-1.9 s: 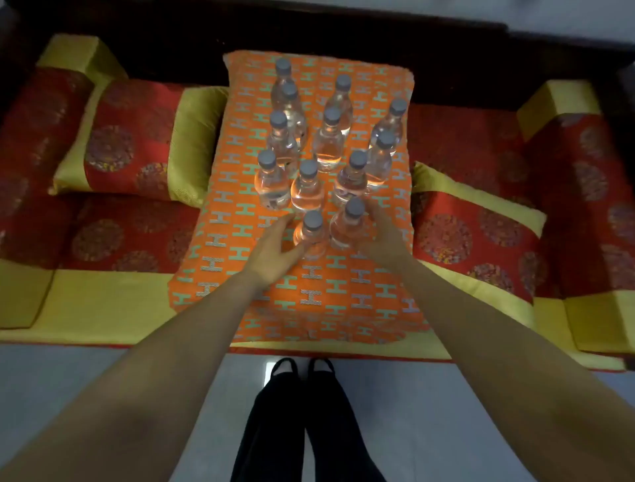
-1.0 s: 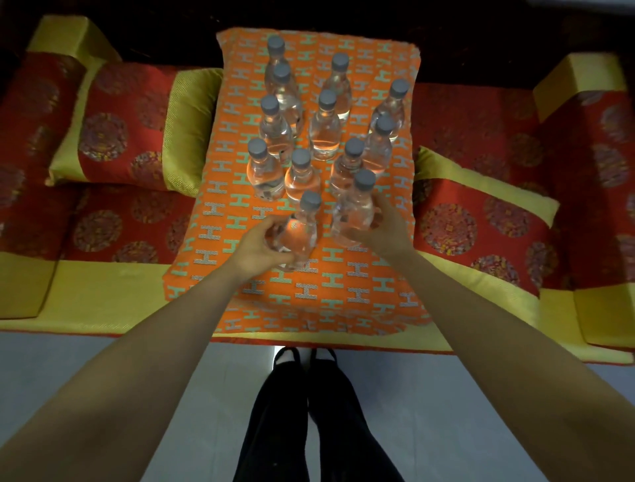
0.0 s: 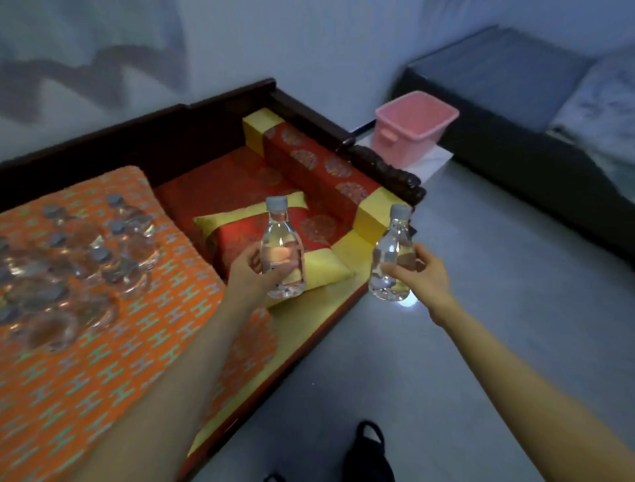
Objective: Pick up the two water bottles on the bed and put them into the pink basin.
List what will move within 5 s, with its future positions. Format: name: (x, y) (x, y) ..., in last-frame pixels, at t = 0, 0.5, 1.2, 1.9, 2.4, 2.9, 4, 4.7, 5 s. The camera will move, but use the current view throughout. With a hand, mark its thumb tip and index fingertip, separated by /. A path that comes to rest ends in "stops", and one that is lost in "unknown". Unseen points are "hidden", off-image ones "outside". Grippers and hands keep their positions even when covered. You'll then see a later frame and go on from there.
clear water bottle with grey cap: (282, 252) (447, 208) (484, 144) (473, 112) (430, 105) (409, 128) (402, 139) (407, 136) (408, 138)
clear water bottle with grey cap: (393, 258) (547, 225) (573, 149) (529, 92) (461, 93) (423, 121) (415, 131) stops
left hand: (294, 269)/(282, 252) (471, 217)/(448, 203) (510, 146)/(489, 135) (497, 109)/(476, 101) (452, 97)/(434, 93) (425, 121)/(410, 115) (415, 125)/(404, 121) (423, 123)/(409, 119) (428, 112)/(410, 110)
right hand: (381, 268)/(393, 250) (537, 232)/(550, 217) (573, 149)/(581, 139) (536, 92)/(538, 80) (469, 90)/(468, 80) (427, 109)/(428, 106) (421, 114)/(418, 108) (428, 109)/(419, 103) (434, 89)/(427, 86)

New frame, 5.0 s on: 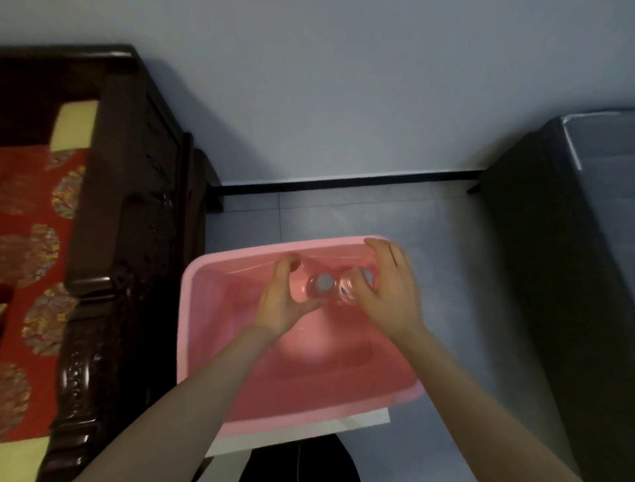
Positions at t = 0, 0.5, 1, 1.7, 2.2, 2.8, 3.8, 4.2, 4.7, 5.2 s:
left hand: (325, 305)/(301, 265) outside unknown
right hand: (359, 271)/(365, 243) outside/(52, 150) unknown

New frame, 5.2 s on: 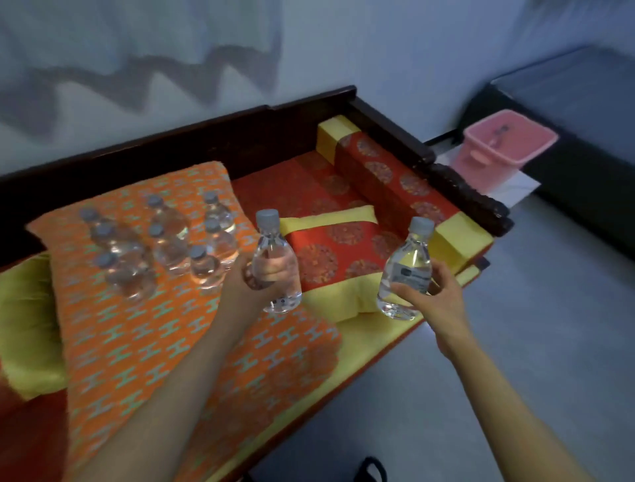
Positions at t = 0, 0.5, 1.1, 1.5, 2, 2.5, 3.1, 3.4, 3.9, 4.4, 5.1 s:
clear water bottle with grey cap: (276, 266) (504, 256) (592, 196) (621, 160) (606, 129) (553, 111) (501, 140) (491, 149) (496, 144) (505, 133) (508, 132)
clear water bottle with grey cap: (407, 273) outside outside outside outside (600, 107) (525, 140) (516, 150) (518, 148) (527, 136) (538, 124)
left hand: (288, 284)/(273, 262) (533, 278)/(509, 247) (613, 211)/(593, 186) outside/(614, 150) (619, 139)/(598, 123) (567, 116)/(539, 112) (512, 147)/(492, 140) (499, 154)/(483, 148) (504, 152)/(488, 140) (503, 140)/(500, 134) (502, 141)/(501, 137)
right hand: (390, 287)/(411, 262) (630, 296)/outside outside outside outside (595, 116)/(596, 106) (522, 146)/(522, 142) (515, 157)/(514, 149) (518, 155)/(515, 148) (528, 141)/(518, 137) (533, 128)/(522, 125)

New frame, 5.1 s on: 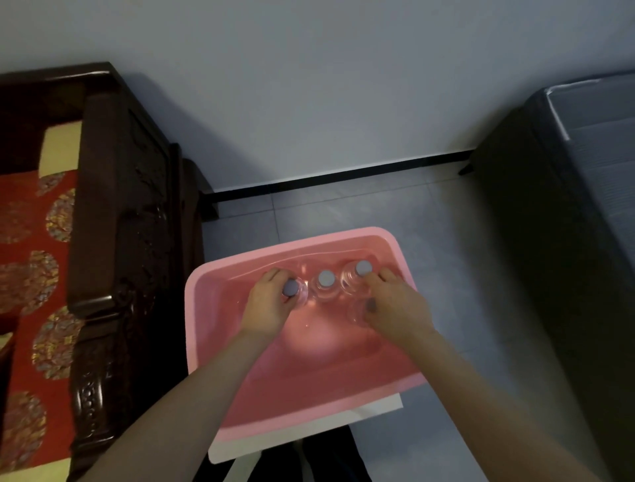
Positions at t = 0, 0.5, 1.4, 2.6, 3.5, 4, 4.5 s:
left hand: (293, 299)/(296, 286) (171, 263)/(145, 218) unknown
right hand: (368, 303)/(362, 276) (271, 240)/(289, 197) unknown

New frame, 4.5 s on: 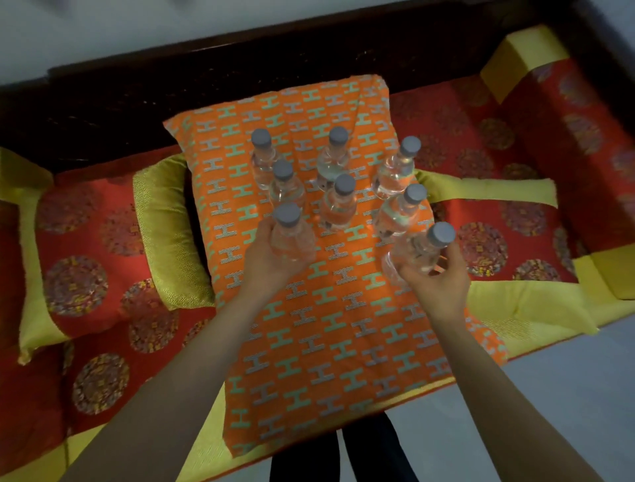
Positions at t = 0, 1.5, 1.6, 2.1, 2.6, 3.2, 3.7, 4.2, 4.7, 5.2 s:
clear water bottle with grey cap: (292, 235) outside outside outside outside outside outside outside outside outside
clear water bottle with grey cap: (417, 255) outside outside outside outside outside outside outside outside outside
left hand: (317, 256)/(287, 222) outside outside outside outside outside outside outside outside outside
right hand: (396, 262)/(424, 239) outside outside outside outside outside outside outside outside outside

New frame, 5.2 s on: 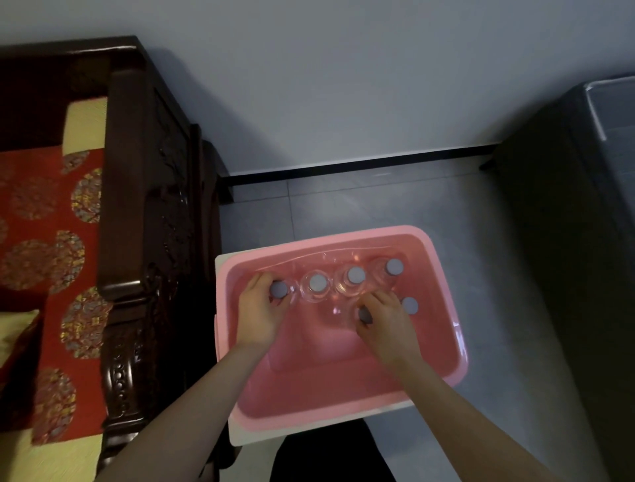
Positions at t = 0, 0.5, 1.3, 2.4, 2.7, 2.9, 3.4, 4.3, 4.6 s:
clear water bottle with grey cap: (358, 314) (364, 326) hidden hidden hidden hidden hidden hidden hidden
left hand: (291, 293)/(285, 283) (291, 284)/(281, 258) outside unknown
right hand: (364, 322)/(363, 318) (368, 278)/(372, 257) outside outside outside outside outside outside outside

